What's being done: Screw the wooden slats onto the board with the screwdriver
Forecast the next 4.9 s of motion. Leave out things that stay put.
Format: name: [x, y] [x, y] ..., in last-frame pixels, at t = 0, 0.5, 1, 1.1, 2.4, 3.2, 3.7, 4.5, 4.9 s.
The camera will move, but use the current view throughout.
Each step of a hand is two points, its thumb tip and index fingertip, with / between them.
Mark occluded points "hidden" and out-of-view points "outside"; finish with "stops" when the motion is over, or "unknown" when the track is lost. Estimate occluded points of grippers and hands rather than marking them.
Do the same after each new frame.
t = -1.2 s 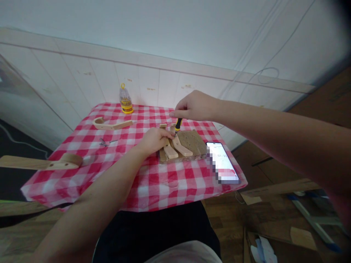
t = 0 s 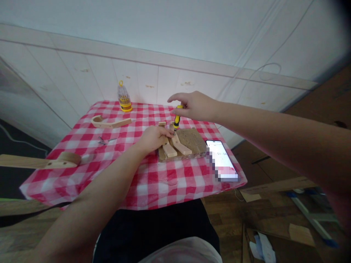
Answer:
right hand: [173, 112]/[173, 108] [177, 114]/[183, 115] [174, 112]/[175, 111] [175, 114]/[176, 114] [177, 119]/[177, 115] [180, 117]/[175, 112] [177, 115]/[178, 115] [178, 117]/[176, 114] [177, 117]/[185, 118]

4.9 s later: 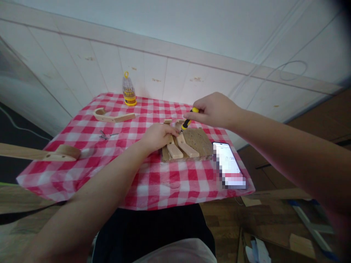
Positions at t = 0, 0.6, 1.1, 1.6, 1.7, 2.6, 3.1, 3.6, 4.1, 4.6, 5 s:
yellow and black screwdriver: [188, 121] [187, 121] [198, 118] [205, 112] [204, 115] [202, 118] [197, 122] [196, 122] stops
left hand: [170, 136]/[180, 137] [169, 136]/[180, 136] [171, 138]/[182, 138] [160, 126]/[170, 128] [158, 126]/[168, 129] [171, 134]/[176, 133] [171, 135]/[172, 140] [181, 138]/[171, 147] [181, 139]/[171, 148] [179, 140]/[171, 148] [178, 142]/[174, 149]
right hand: [185, 114]/[193, 117] [186, 117]/[186, 118] [201, 111]/[199, 114] [214, 98]/[212, 106] [211, 103]/[211, 110] [208, 109]/[207, 113] [202, 113]/[200, 119] [201, 113]/[200, 119] [198, 112]/[199, 119] [196, 112]/[197, 120] [195, 112]/[196, 118]

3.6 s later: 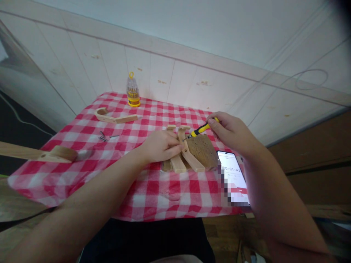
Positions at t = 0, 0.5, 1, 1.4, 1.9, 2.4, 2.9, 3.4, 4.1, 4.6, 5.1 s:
yellow and black screwdriver: [202, 129] [201, 128] [199, 129] [199, 128] [192, 126] [190, 127] [193, 125] [191, 125] [191, 125] stops
left hand: [184, 146]/[172, 155] [184, 148]/[173, 155] [182, 148]/[173, 156] [181, 150]/[176, 156] [175, 144]/[182, 144] [176, 144]/[181, 146] [176, 144]/[181, 144] stops
right hand: [208, 120]/[207, 127] [205, 120]/[205, 127] [203, 119]/[203, 127] [202, 119]/[202, 125] [194, 116]/[187, 118] [185, 116]/[188, 118] [187, 117]/[192, 116] [188, 114]/[197, 118] [186, 113]/[191, 114] [189, 119]/[194, 119] [190, 118]/[193, 120]

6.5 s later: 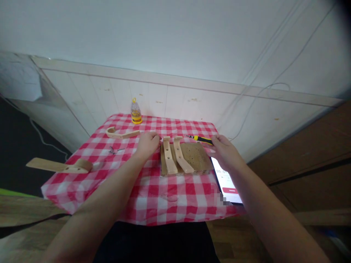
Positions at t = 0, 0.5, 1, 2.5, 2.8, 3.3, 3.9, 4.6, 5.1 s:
yellow and black screwdriver: [201, 140] [200, 144] [201, 148] [134, 142] [128, 144] [138, 137] [212, 136] [202, 134] [197, 136]
left hand: [157, 137]/[161, 141] [157, 137]/[161, 140] [156, 136]/[162, 132] [120, 152]/[123, 154] [117, 152]/[122, 152] [134, 141]/[133, 143] [182, 143]/[177, 143] [176, 144]/[180, 145] [174, 150]/[177, 149]
right hand: [209, 135]/[211, 140] [211, 140]/[211, 145] [209, 142]/[207, 144] [137, 137]/[137, 139] [129, 141]/[129, 142] [142, 132]/[140, 132] [214, 133]/[216, 125] [214, 130]/[215, 125] [208, 130]/[209, 127]

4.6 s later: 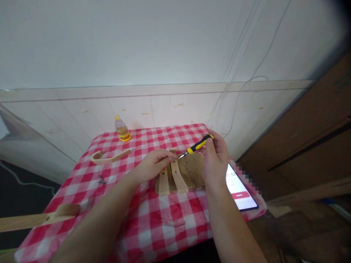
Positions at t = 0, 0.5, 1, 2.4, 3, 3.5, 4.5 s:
yellow and black screwdriver: [197, 145] [192, 147] [193, 146] [195, 149] [190, 153] [185, 156] [178, 155]
small dark screw: [175, 160] [172, 163] hidden [175, 168] stops
left hand: [172, 161]/[176, 161] [171, 168]/[174, 165] [173, 168]/[177, 166] [176, 172]/[176, 168] [176, 172]/[177, 172] [176, 173]/[176, 176] [177, 172]/[177, 173]
right hand: [208, 140]/[207, 132] [202, 140]/[202, 135] [202, 139]/[200, 135] [206, 141]/[206, 132] [198, 147]/[196, 134] [192, 149]/[186, 138] [179, 153]/[175, 140]

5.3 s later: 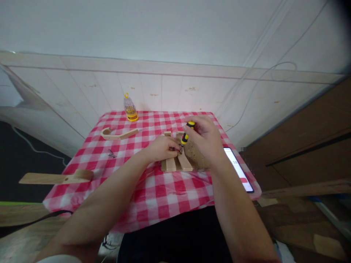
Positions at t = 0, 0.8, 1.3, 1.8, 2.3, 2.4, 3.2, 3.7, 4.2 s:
right hand: [185, 126]/[183, 121] [182, 128]/[182, 132] [192, 127]/[185, 123] [195, 127]/[184, 122] [184, 127]/[182, 124] [186, 128]/[179, 122] [180, 131]/[183, 129] [187, 132]/[186, 133] [192, 130]/[179, 130]

